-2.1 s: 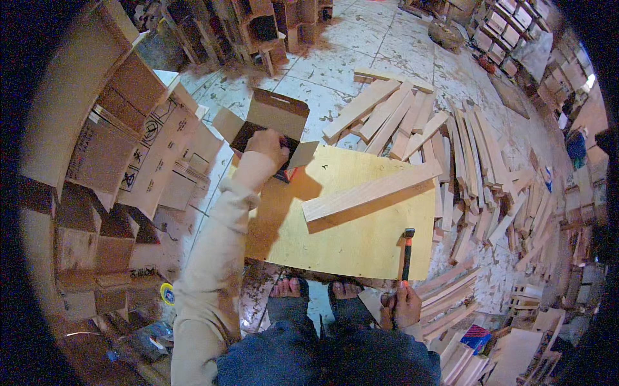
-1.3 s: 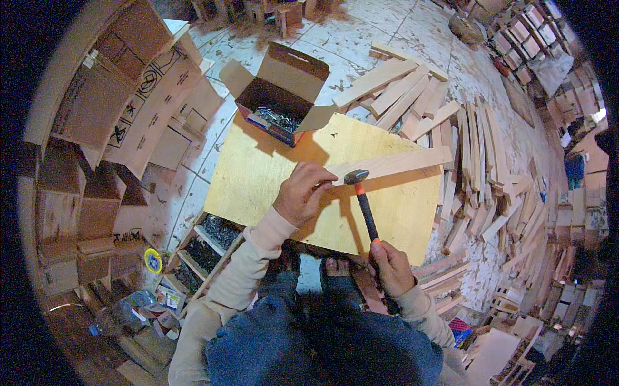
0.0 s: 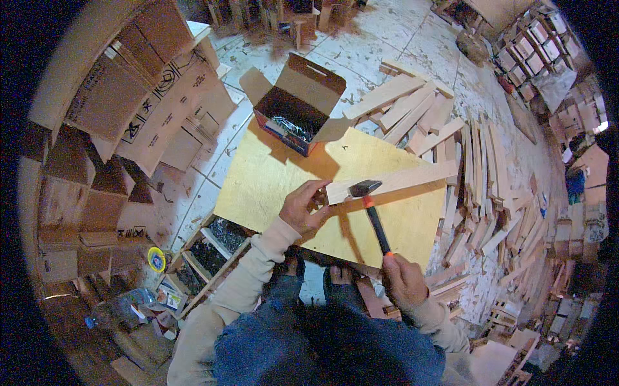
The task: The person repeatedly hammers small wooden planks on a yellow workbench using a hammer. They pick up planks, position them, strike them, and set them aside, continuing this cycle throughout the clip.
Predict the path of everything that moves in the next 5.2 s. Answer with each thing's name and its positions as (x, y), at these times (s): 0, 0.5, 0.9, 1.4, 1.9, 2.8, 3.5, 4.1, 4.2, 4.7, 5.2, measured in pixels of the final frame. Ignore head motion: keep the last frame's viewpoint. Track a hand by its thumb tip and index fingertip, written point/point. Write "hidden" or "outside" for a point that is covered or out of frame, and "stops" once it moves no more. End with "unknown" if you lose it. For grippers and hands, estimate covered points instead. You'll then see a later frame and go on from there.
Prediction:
orange and black hammer: (376, 225) (418, 210) (405, 213) (399, 245) (407, 250) (416, 272) stops
thick pale stacked wooden plank: (393, 181) (395, 184) (395, 185) (395, 186) (384, 182) (469, 358) (442, 383) hidden hidden hidden hidden
thin brownish veneer strip: hidden hidden hidden hidden hidden (391, 320) (383, 310) (489, 273) (486, 264) (496, 186) (469, 152)
left hand: (330, 207)/(329, 181) (329, 209)/(330, 182) (330, 212)/(329, 184) (336, 212)/(332, 183) (321, 208)/(313, 183) (349, 202)/(352, 185) (337, 219)/(341, 203) (337, 220)/(346, 206) (338, 221)/(345, 206) (340, 221)/(343, 209) (328, 216)/(331, 205)
right hand: (384, 264)/(383, 268) (403, 256)/(398, 263) (399, 253)/(394, 266) (388, 279)/(393, 274) (401, 278)/(405, 280) (444, 379)/(469, 374) (372, 338)/(384, 328) (469, 309)/(484, 303) (465, 300)/(482, 294) (469, 209)/(479, 208) (438, 170)/(455, 174)

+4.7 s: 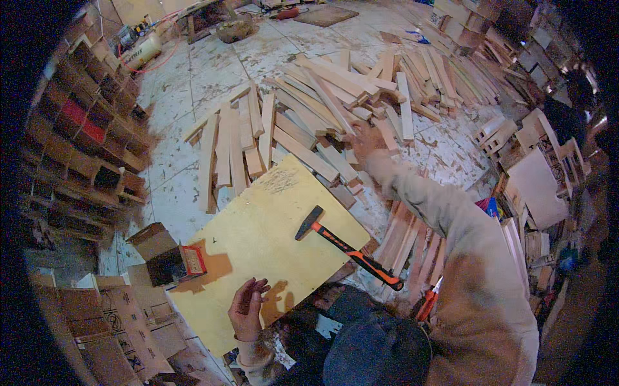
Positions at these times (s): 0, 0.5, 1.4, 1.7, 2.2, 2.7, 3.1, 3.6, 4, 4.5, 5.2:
thin brownish veneer strip: (332, 104) (292, 110) (306, 129) (300, 120) (309, 118) (286, 205) (288, 224) (264, 243) (261, 255) (220, 264) (213, 265)
pale solid wooden plank: hidden hidden hidden hidden hidden (238, 209) (271, 260) hidden hidden hidden (219, 275)
left hand: (256, 292)/(254, 279) (250, 295)/(248, 284) (252, 296)/(251, 286) (250, 296)/(249, 285) (246, 298)/(246, 288) (251, 297)/(246, 285) (259, 284)/(237, 265) (260, 295)/(245, 280) (258, 308)/(243, 292) (211, 307)/(201, 293) (202, 313)/(191, 310)
right hand: (347, 140)/(354, 127) (298, 147)/(312, 131) (310, 162)/(323, 147) (299, 136)/(304, 125) (312, 139)/(318, 128) (328, 219)/(319, 201) (312, 231)/(298, 225) (283, 248)/(266, 249) (286, 253)/(266, 259) (265, 233)/(236, 210) (276, 223)/(267, 216)

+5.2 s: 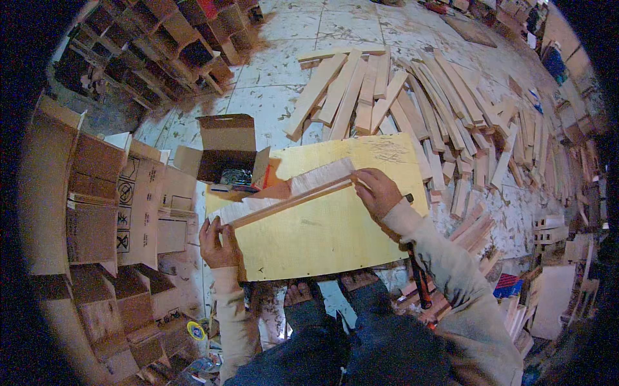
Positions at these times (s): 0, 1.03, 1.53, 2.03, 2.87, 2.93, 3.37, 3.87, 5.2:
thin brownish veneer strip: (281, 191) (279, 187) (289, 202) (213, 161) (260, 178) (258, 179) (263, 192) (298, 213) (282, 207)
pale solid wooden plank: (285, 205) (275, 197) stops
plywood plank with striped edge: hidden hidden (468, 254) (445, 191) (294, 220) (294, 221) (296, 230) (305, 222) hidden
left hand: (227, 229)/(217, 220) (244, 241)/(227, 222) (292, 251)/(278, 236) (247, 244)/(249, 225) (230, 251)/(214, 228) (229, 253)/(214, 230) (230, 257)/(220, 235) (252, 252)/(250, 235) (221, 246)/(213, 240)
right hand: (363, 186)/(358, 174) (487, 235)/(497, 234) (504, 215)/(513, 210) (557, 223)/(566, 197) (360, 200)/(356, 189) (360, 201)/(356, 190) (363, 207)/(360, 199) (356, 197)/(357, 174) (361, 191)/(361, 181)

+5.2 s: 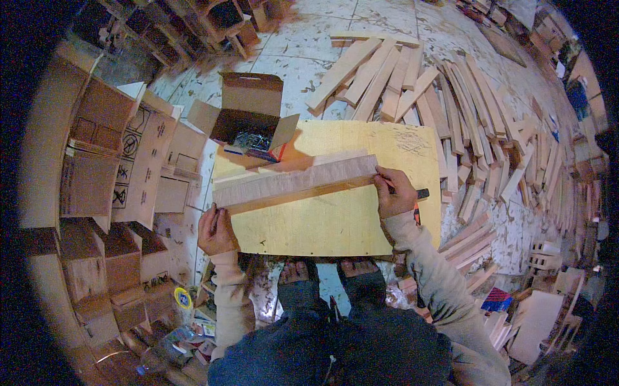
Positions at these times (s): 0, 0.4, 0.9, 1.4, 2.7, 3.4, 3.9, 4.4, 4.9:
orange and black hammer: (418, 218) (418, 218) (418, 218) (418, 218) (418, 218) (418, 218) (418, 218) (424, 210) (537, 280)
open cardboard box of nails: (248, 122) (248, 122) (248, 126) (133, 210) (199, 284) stops
thin brownish veneer strip: (295, 180) (297, 181) (318, 176) (307, 173) (295, 180) (289, 184) (292, 186) stops
left hand: (223, 212)/(215, 205) (225, 212)/(218, 205) (243, 172)/(241, 147) (157, 226)/(150, 230) (191, 289)/(188, 284) (355, 162)/(355, 153) (361, 172)/(360, 164) (363, 174)/(358, 156) (349, 166)/(349, 143)
right hand: (379, 177)/(380, 167) (379, 182)/(376, 171) (379, 180)/(378, 169) (381, 176)/(380, 167) (380, 182)/(377, 170) (377, 182)/(373, 169) (389, 183)/(391, 169) (422, 252)/(421, 256) (514, 270)/(479, 264)

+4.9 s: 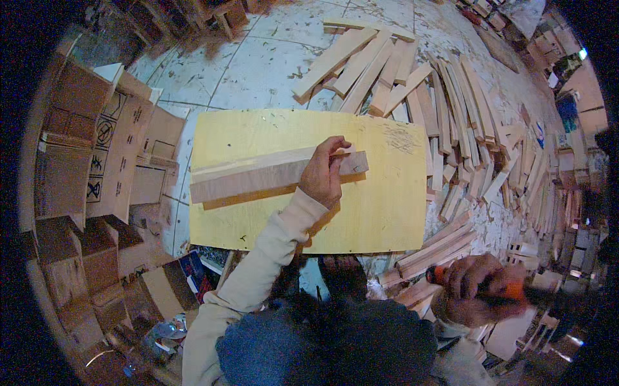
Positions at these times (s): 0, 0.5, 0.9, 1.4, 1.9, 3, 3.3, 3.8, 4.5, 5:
orange and black hammer: (522, 292) (457, 280) (374, 204) (373, 200) (348, 199) (348, 204) (336, 209) (319, 212) (312, 213) (463, 347)
thin brownish veneer strip: (278, 178) (277, 174) (280, 170) (282, 169) (344, 158) (339, 162) (339, 162) (346, 162) (339, 161) (338, 161)
left hand: (336, 161)/(338, 137) (325, 160)/(332, 137) (263, 189)/(257, 159) (239, 196)/(247, 176) (276, 191)/(259, 168) (184, 273)/(185, 267) (186, 237)/(184, 227) (277, 191)/(270, 179) (267, 199)/(262, 177) (268, 200)/(261, 178)
right hand: (502, 281)/(467, 273) (393, 249)/(392, 241) (377, 237)/(376, 243) (376, 228)/(377, 238) (355, 233)/(360, 241) (355, 234)/(357, 244) (347, 239)/(351, 247) (342, 251)/(344, 248) (347, 243)/(354, 250) (388, 267)/(374, 273)

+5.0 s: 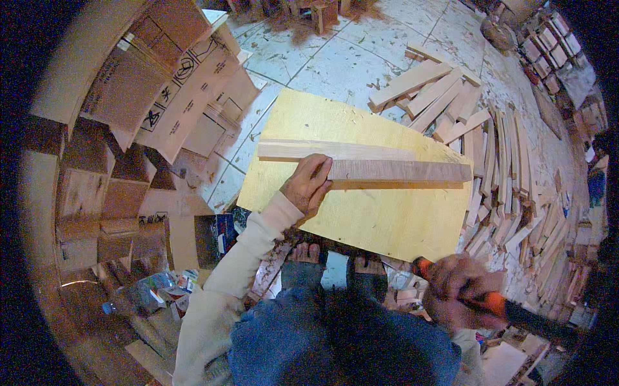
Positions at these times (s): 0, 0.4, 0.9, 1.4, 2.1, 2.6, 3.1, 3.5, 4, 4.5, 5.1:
orange and black hammer: (513, 311) (506, 301) (376, 209) (470, 234) (490, 212) stops
thin brownish veneer strip: (400, 171) (402, 174) (406, 175) (266, 191) (348, 195) (350, 199) hidden hidden hidden hidden hidden
pale solid wooden plank: (337, 151) (337, 151) (337, 151) (337, 151) (337, 151) (350, 162) (341, 183) (342, 153) (341, 149) (346, 143) (346, 143)
plywood plank with striped edge: hidden hidden hidden (257, 202) (352, 187) (352, 192) hidden hidden hidden (345, 157) hidden
left hand: (328, 186)/(330, 164) (327, 186)/(332, 163) (328, 186)/(334, 166) (229, 224)/(167, 166) (333, 150)/(324, 128) (259, 166)/(257, 156) (252, 185)/(250, 172) (253, 159)/(248, 151) (252, 158)/(247, 148) (267, 130)/(261, 120) (259, 153)/(255, 144)
right hand: (433, 267)/(417, 273) (475, 290)/(442, 280) (376, 244)/(382, 250) (442, 260)/(440, 269) (428, 193)/(437, 180) (429, 204)/(434, 188) (420, 213)/(426, 207) (423, 181)/(426, 172) (419, 175)/(424, 166) (421, 158)/(421, 147) (424, 169)/(429, 160)

